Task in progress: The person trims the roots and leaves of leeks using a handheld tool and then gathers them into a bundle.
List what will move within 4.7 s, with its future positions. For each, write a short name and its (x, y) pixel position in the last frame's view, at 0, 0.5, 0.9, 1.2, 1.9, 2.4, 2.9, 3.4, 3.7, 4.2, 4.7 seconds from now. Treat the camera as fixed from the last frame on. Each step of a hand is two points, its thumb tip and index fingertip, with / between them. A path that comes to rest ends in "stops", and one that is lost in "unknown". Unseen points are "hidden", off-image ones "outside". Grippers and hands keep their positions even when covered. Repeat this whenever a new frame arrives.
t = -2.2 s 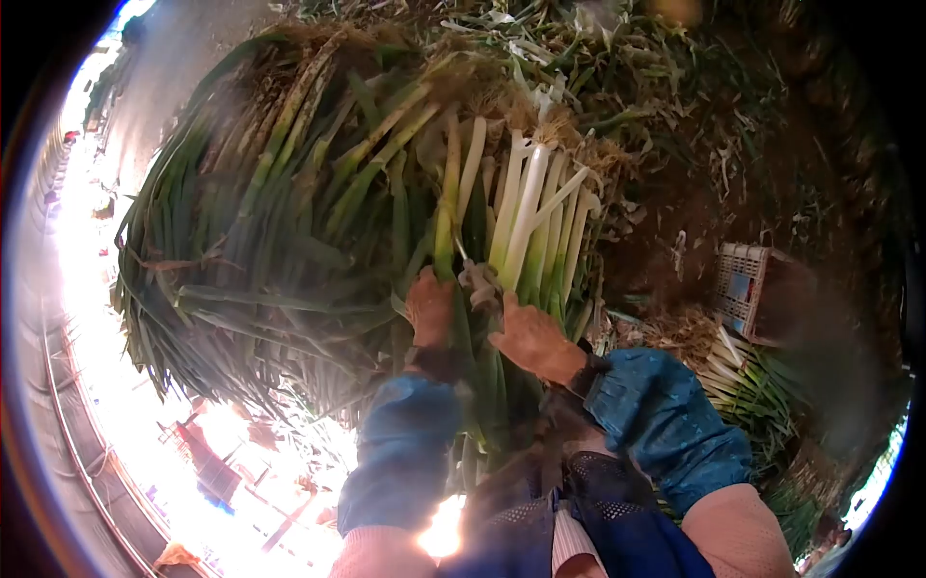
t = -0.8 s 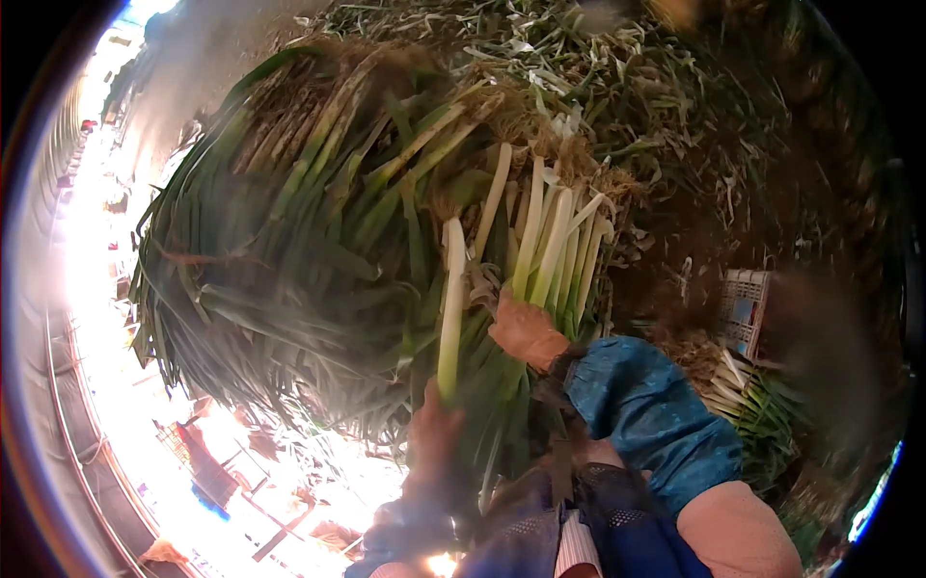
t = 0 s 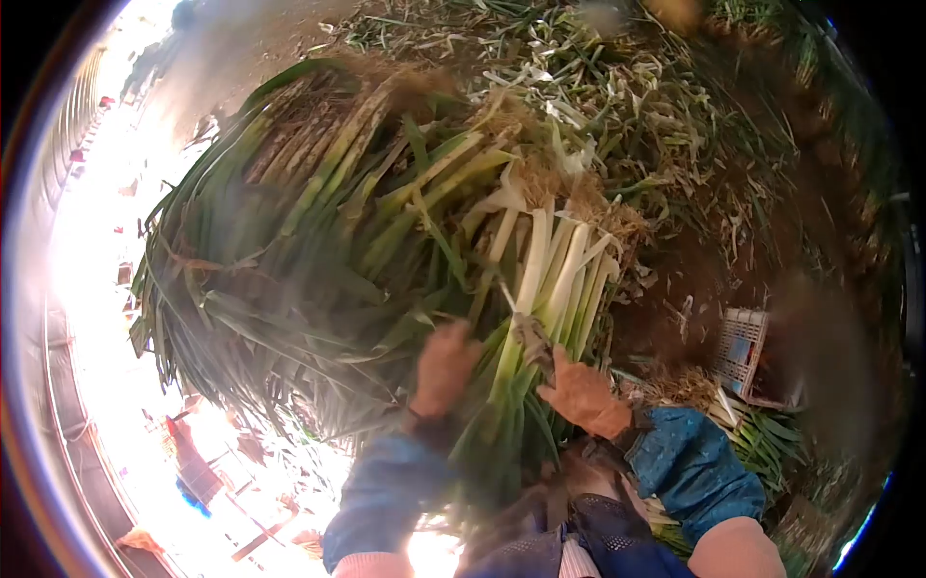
air gun tool with thin metal nozzle: (531, 338) (471, 317) (468, 322) (480, 323) (520, 418) (495, 402) (492, 386) (491, 404) (495, 410) (497, 395) (499, 390)
leek with ragged green sheath: hidden (401, 227) (408, 232) (416, 221) (456, 308) (450, 328) stops
left hand: (477, 350)/(466, 318) (384, 265)/(370, 248) (385, 272)/(379, 263) (393, 250)/(389, 241) (451, 357)/(458, 353) (438, 361)/(454, 365) (437, 360)/(459, 368) (442, 355)/(462, 368) (445, 358)/(462, 367) (445, 357)/(462, 365) (449, 356)/(458, 358)
right hand: (543, 390)/(563, 347) (484, 366)/(499, 333) (480, 374)/(498, 342) (491, 377)/(510, 345) (534, 459)/(545, 412) (519, 450)/(530, 407) (512, 436)/(526, 390) (515, 453)/(527, 419) (522, 460)/(533, 426) (514, 445)/(528, 416) (513, 439)/(525, 413)

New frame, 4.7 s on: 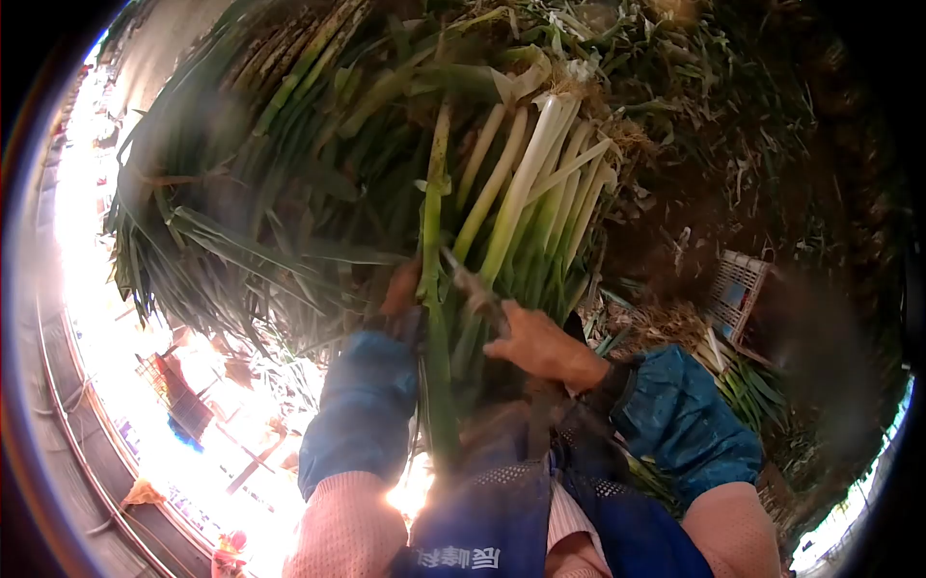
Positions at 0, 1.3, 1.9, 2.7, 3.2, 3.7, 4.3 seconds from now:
air gun tool with thin metal nozzle: (476, 290) (466, 298) (485, 233) (495, 218) (564, 191) (537, 203) (516, 232)
leek with ragged green sheath: (431, 224) (433, 216) (439, 196) (461, 217) (515, 232) (520, 235) (503, 211)
left hand: (425, 254)/(436, 257) (439, 265)/(440, 261) (446, 254)/(434, 255) (461, 287)/(448, 281) (506, 304)/(491, 278) (504, 302)/(493, 285) (271, 185)/(253, 174)
right hand: (490, 347)/(506, 319) (491, 355)/(509, 307) (491, 293)/(516, 246) (499, 278)/(527, 237) (557, 245)/(589, 218) (542, 260)/(572, 225) (518, 293)/(547, 254)

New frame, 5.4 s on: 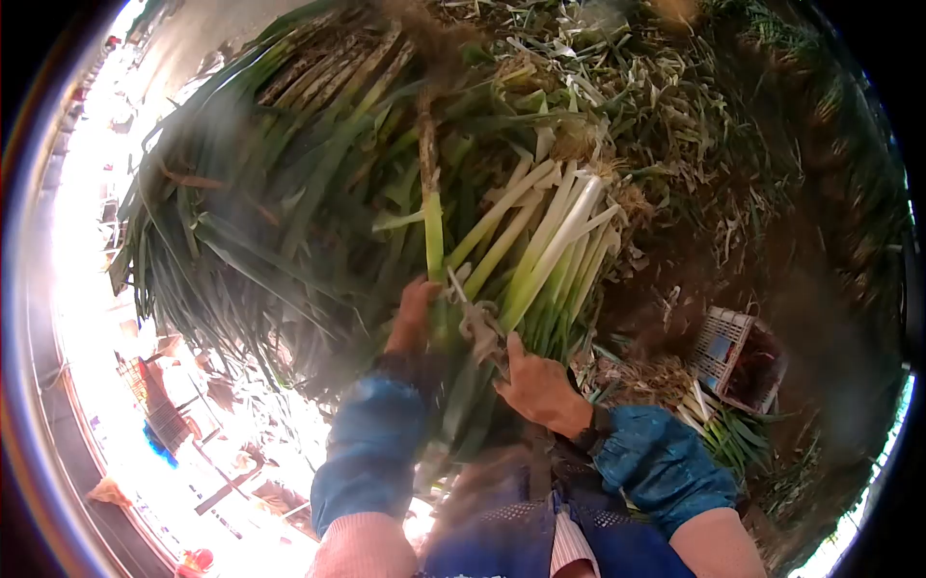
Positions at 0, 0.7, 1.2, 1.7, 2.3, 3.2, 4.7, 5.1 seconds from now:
air gun tool with thin metal nozzle: (479, 325) (485, 335) (483, 294) (542, 271) (556, 277) (454, 321) (439, 287) (435, 268)
leek with dirty skin and roots: (433, 224) (456, 292) (454, 291) (509, 273) stops
slender curved leek: hidden hidden hidden hidden hidden (396, 202) (423, 309) (431, 309)
left hand: (437, 282)/(450, 277) (467, 359)/(461, 338) (466, 356)/(456, 335) (504, 357)/(487, 318) (379, 205)/(348, 172) (393, 313)/(391, 308) (447, 364)/(432, 358) (450, 363)/(433, 349)
right hand: (500, 379)/(518, 333) (509, 384)/(525, 340) (497, 342)/(514, 305) (541, 324)/(569, 290) (554, 326)/(580, 290) (478, 375)/(493, 327) (461, 333)/(472, 292) (453, 317)/(468, 272)

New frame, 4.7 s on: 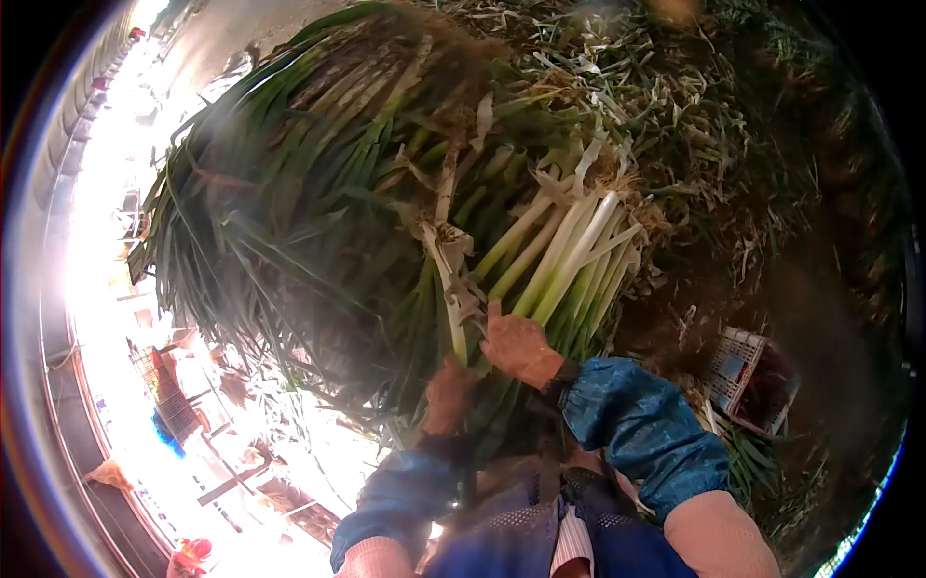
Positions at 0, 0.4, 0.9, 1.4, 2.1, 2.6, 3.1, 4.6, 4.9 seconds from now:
air gun tool with thin metal nozzle: (467, 298) (465, 279) (537, 320) (484, 343) (481, 353) (479, 352) (478, 350) (478, 354) (485, 373)
slender curved leek: (454, 318) (462, 319) (520, 287) stops
leek with loose papery skin: hidden hidden (437, 233) (445, 247) (445, 255) (442, 260) (442, 266) (444, 277) (444, 281)
left hand: (470, 373)/(455, 365) (473, 371)/(458, 357) (442, 280)/(436, 271) (453, 295)/(437, 287) (449, 302)/(431, 296) (445, 312)/(420, 298) (445, 317)/(419, 304) (450, 329)/(427, 322) (450, 336)/(433, 327)
right hand: (487, 343)/(498, 304) (480, 327)/(495, 285) (544, 365)/(567, 328) (503, 398)/(519, 356) (494, 407)/(512, 366) (491, 404)/(509, 377) (489, 403)/(507, 379) (491, 404)/(507, 371) (496, 418)/(514, 391)

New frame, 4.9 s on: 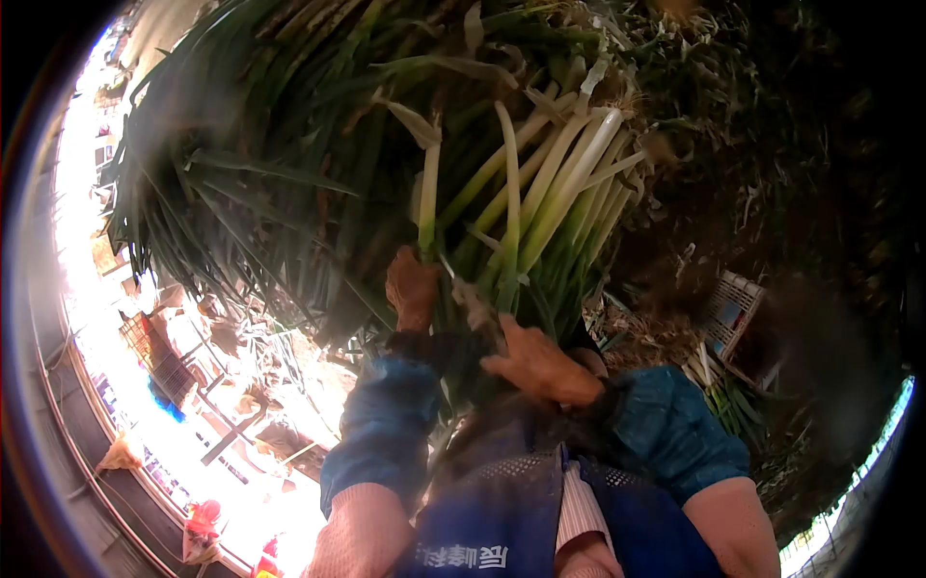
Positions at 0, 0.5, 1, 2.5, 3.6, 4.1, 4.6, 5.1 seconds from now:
air gun tool with thin metal nozzle: (473, 308) (481, 327) (488, 332) (467, 228) (555, 183) (542, 177) (559, 178) (548, 175)
leek with loose papery skin: (427, 205) (431, 216) (439, 221) (427, 234) (517, 230) (519, 230) (511, 227) (509, 227)
left hand: (434, 266)/(415, 256) (440, 274)/(420, 271) (446, 284)/(436, 265) (446, 312)/(446, 296) (506, 315)/(515, 297) (518, 306)/(523, 273) (497, 304)/(503, 286) (483, 317)/(497, 301)
right hand: (487, 360)/(506, 328) (501, 388)/(520, 347) (508, 390)/(525, 347) (480, 280)/(500, 233) (554, 243)/(581, 204) (558, 226)/(571, 192) (563, 226)/(584, 191) (558, 220)/(578, 193)

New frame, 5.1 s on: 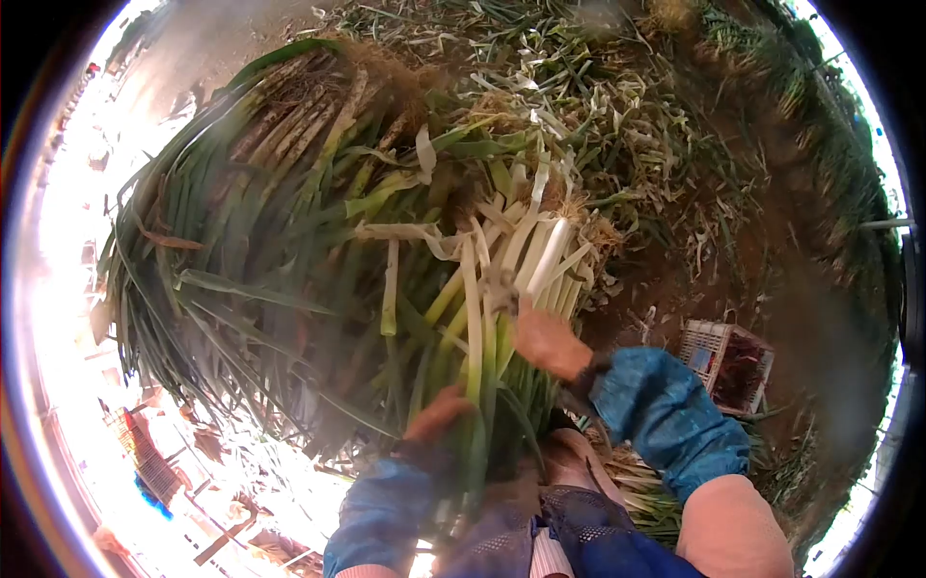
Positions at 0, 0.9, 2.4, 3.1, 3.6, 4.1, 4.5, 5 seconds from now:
air gun tool with thin metal nozzle: (501, 290) (502, 327) (451, 403) (461, 393) (462, 397) (475, 366) (455, 313) (448, 319)
leek with loose papery skin: (475, 335) (460, 295) stops
leek with yellow-green stalk: hidden (309, 201) (395, 305) (411, 329) (417, 331) (417, 318) (417, 316) (418, 305)
left hand: (461, 421)/(472, 405) (290, 305)/(275, 299) (408, 366)/(397, 350) (422, 390)/(415, 373) (417, 381)/(413, 368) (400, 344)/(394, 326) (333, 299)/(326, 282) (428, 349)/(410, 341)
right hand: (515, 330)/(530, 301) (504, 378)/(525, 338) (484, 453)/(489, 407) (487, 448)/(498, 402) (486, 445)/(498, 404) (492, 416)/(508, 376) (464, 362)/(478, 322) (462, 367)/(478, 330)

